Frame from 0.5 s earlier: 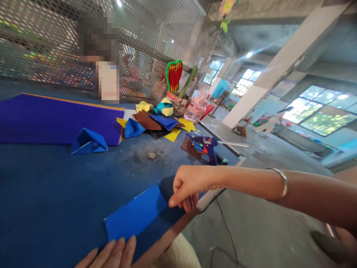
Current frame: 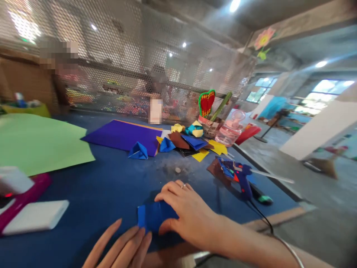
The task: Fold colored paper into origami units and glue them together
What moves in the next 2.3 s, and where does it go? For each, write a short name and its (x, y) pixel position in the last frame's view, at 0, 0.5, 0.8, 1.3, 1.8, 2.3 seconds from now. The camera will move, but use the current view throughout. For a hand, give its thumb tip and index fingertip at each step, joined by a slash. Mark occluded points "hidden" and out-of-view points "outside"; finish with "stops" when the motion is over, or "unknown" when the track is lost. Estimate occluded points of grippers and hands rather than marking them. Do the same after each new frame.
blue origami paper sheet: (156, 217) (156, 220) (157, 225) (157, 230) (161, 226) (160, 219)
right hand: (158, 232)/(155, 204) (161, 228)/(158, 206) (171, 222)/(167, 231) (174, 233)/(166, 237) (176, 255)/(164, 251) (182, 234)/(169, 232)

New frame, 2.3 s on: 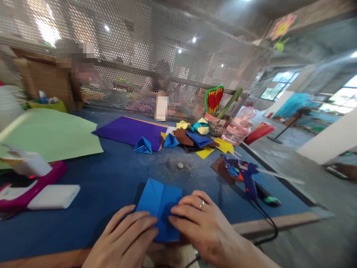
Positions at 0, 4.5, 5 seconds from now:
right hand: (181, 224)/(168, 222) (173, 215)/(174, 195) (185, 205)/(175, 193)

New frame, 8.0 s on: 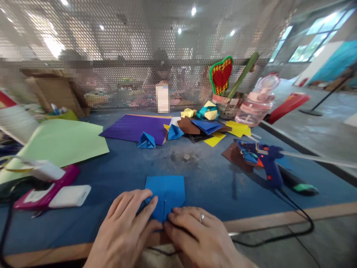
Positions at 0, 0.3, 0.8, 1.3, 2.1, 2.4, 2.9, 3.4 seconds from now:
left hand: (151, 218)/(158, 200) (150, 231)/(157, 208) (154, 211)/(164, 203) (157, 207)/(160, 212) (158, 206)/(161, 211) (157, 205)/(160, 204) (157, 213)/(155, 213) (149, 235)/(161, 216)
right hand: (172, 235)/(165, 226) (174, 241)/(165, 226) (175, 242)/(164, 229) (176, 238)/(164, 228) (175, 242)/(161, 224) (170, 240)/(160, 225) (169, 232)/(164, 230) (167, 224)/(164, 228)

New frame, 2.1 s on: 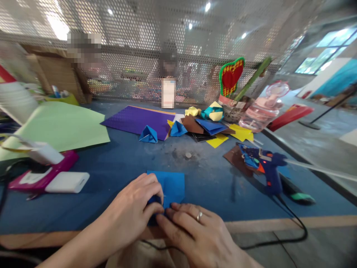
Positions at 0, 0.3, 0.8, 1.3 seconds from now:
left hand: (157, 200)/(160, 206) (155, 199)/(160, 199) (155, 207)/(153, 207) (146, 228)/(159, 210)
right hand: (173, 237)/(160, 218) (169, 236)/(158, 219) (168, 228)/(162, 225) (166, 219)/(162, 223)

